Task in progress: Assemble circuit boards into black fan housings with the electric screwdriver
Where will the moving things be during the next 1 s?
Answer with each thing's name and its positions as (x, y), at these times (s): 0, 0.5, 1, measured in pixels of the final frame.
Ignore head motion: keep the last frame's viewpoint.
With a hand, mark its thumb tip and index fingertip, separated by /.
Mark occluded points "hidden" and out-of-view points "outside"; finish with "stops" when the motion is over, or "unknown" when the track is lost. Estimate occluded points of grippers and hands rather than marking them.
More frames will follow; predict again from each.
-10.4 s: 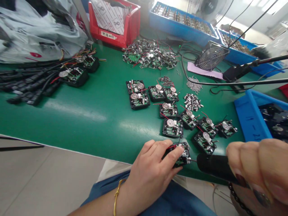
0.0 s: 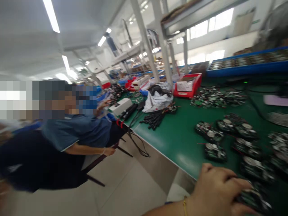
black housing with circuit board: (253, 198) (261, 196) (265, 202)
left hand: outside/(255, 188) (264, 212)/(265, 191) outside/(269, 196)

